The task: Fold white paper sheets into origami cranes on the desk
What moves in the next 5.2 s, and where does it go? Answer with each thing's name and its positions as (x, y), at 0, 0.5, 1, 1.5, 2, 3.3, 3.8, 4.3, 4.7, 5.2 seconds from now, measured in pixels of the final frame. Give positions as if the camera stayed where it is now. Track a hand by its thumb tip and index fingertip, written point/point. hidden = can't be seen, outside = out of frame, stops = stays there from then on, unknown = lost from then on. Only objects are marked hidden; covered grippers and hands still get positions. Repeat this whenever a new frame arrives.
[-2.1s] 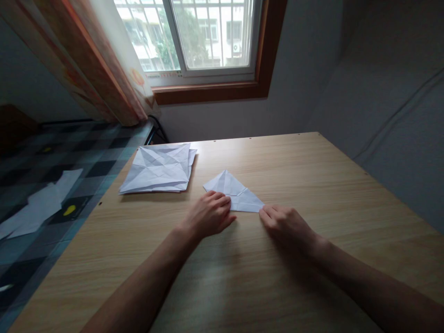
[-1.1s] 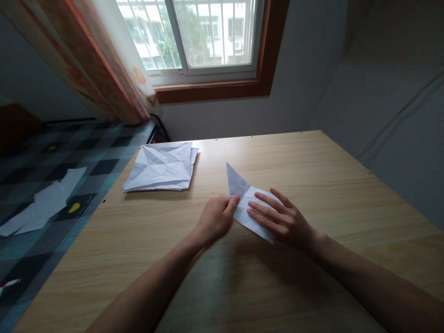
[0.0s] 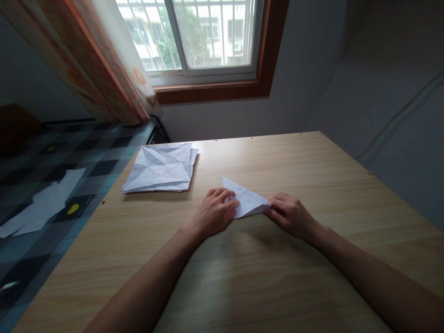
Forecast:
folded white origami paper: (243, 200) (243, 198) (242, 199) (243, 199) (251, 189) (252, 191) (246, 194) (249, 194) (260, 197) (252, 202)
left hand: (236, 212)/(239, 206) (241, 210)/(235, 212) (248, 225)/(251, 201) (249, 225)/(250, 202) (238, 192)/(235, 203) (262, 226)/(241, 178) unknown
right hand: (266, 210)/(267, 213) (270, 202)/(262, 194) (270, 215)/(260, 214) (275, 210)/(276, 218) (271, 208)/(271, 181) (250, 198)/(252, 195) (249, 205)/(249, 193) (252, 201)/(253, 189) (252, 197)/(269, 176) (258, 196)/(257, 190)

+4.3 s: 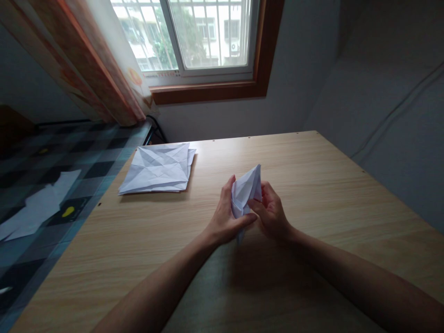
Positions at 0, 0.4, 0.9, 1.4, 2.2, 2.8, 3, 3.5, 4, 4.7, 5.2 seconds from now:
folded white origami paper: (246, 193) (256, 195) (249, 201) (251, 195) (245, 198) (240, 200) (240, 201) (239, 209) (242, 210) (239, 209) (245, 198)
left hand: (255, 216)/(235, 176) (265, 234)/(245, 182) (242, 206)/(241, 181) (238, 203)/(246, 192) (227, 196)/(229, 185) (219, 200)/(232, 199) (234, 204)/(229, 203) (246, 228)/(241, 190) (244, 232)/(238, 189) (216, 206)/(224, 193) (239, 221)/(240, 200)
right hand: (249, 200)/(250, 188) (249, 196)/(265, 175) (255, 195)/(254, 189) (254, 191)/(261, 173) (257, 192)/(252, 188) (259, 196)/(249, 199) (252, 202)/(245, 195) (238, 219)/(239, 191) (248, 235)/(249, 203) (259, 248)/(257, 209) (257, 221)/(253, 188)

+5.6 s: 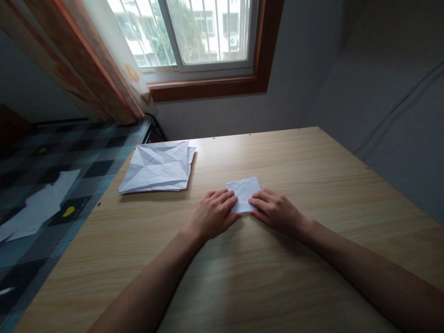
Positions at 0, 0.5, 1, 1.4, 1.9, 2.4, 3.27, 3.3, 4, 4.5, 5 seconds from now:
folded white origami paper: (243, 195) (245, 197) (247, 199) (248, 197) (250, 198) (251, 200) (251, 207) (251, 207) (248, 205) (244, 202) (246, 202)
left hand: (240, 215)/(239, 202) (239, 211)/(237, 209) (238, 203)/(235, 200) (249, 221)/(249, 214) (253, 226)/(246, 209) (247, 224)/(241, 207) (248, 231)/(245, 206) (248, 231)/(245, 206) (248, 223)/(243, 203) (246, 224)/(239, 197) (247, 226)/(240, 190)
right hand: (251, 212)/(250, 208) (256, 205)/(258, 211) (256, 202)/(261, 206) (258, 202)/(261, 206) (268, 214)/(259, 214) (270, 193)/(266, 183) (266, 206)/(260, 211) (265, 206)/(260, 211) (259, 210)/(253, 212) (263, 209)/(248, 206) (266, 201)/(254, 187)

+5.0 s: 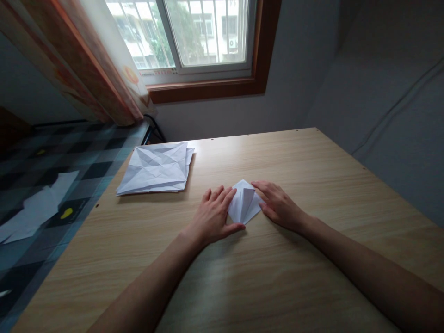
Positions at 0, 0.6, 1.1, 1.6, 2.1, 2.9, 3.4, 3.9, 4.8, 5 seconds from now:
left hand: (245, 227)/(237, 191) (242, 230)/(234, 184) (242, 224)/(228, 211) (238, 218)/(232, 205) (226, 209)/(229, 209) (229, 206)/(229, 212) (236, 210)/(251, 207) (236, 210)/(237, 204) (231, 198)/(222, 172) (232, 199)/(222, 174)
right hand: (263, 202)/(251, 188) (257, 216)/(254, 212) (259, 212)/(260, 208) (263, 204)/(256, 206) (263, 203)/(258, 206) (247, 217)/(248, 213) (245, 216)/(236, 207) (251, 216)/(251, 216) (254, 218)/(244, 217) (254, 217)/(244, 216)

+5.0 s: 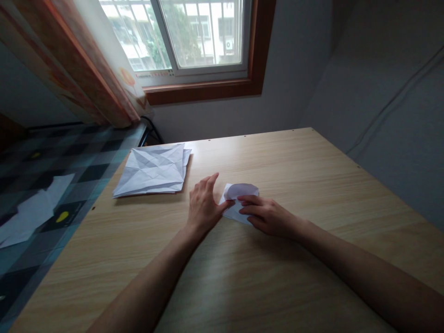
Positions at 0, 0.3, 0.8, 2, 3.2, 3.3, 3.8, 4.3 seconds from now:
left hand: (230, 199)/(219, 175) (233, 205)/(224, 179) (230, 211)/(231, 192) (224, 195)/(225, 198) (239, 216)/(234, 218) (239, 217)/(234, 218) (237, 217)/(244, 216) (245, 224)/(248, 216)
right hand: (251, 216)/(241, 216) (250, 217)/(241, 218) (253, 220)/(244, 225) (250, 213)/(242, 213) (263, 207)/(260, 202) (262, 202)/(259, 197) (257, 195)/(255, 173) (256, 195)/(251, 183)

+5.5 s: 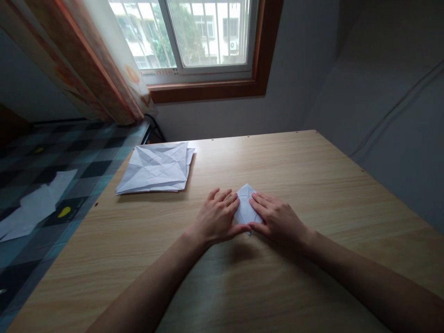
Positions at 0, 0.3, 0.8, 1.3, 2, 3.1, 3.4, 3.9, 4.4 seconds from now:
folded white origami paper: (246, 206) (248, 206) (247, 206) (248, 205) (246, 207) (245, 198) (248, 197) (251, 200) (247, 198)
left hand: (251, 230)/(242, 204) (251, 225)/(242, 204) (250, 228)/(241, 202) (252, 229)/(240, 203) (244, 221)/(247, 215) (240, 207)/(236, 206) (241, 207)/(233, 185) (248, 223)/(250, 205) (246, 222)/(241, 197)
right hand: (248, 223)/(249, 202) (249, 230)/(249, 223) (252, 208)/(242, 193) (253, 208)/(253, 193) (266, 202)/(255, 189) (258, 207)/(258, 204) (261, 201)/(265, 193) (263, 197)/(256, 185) (261, 209)/(256, 205)

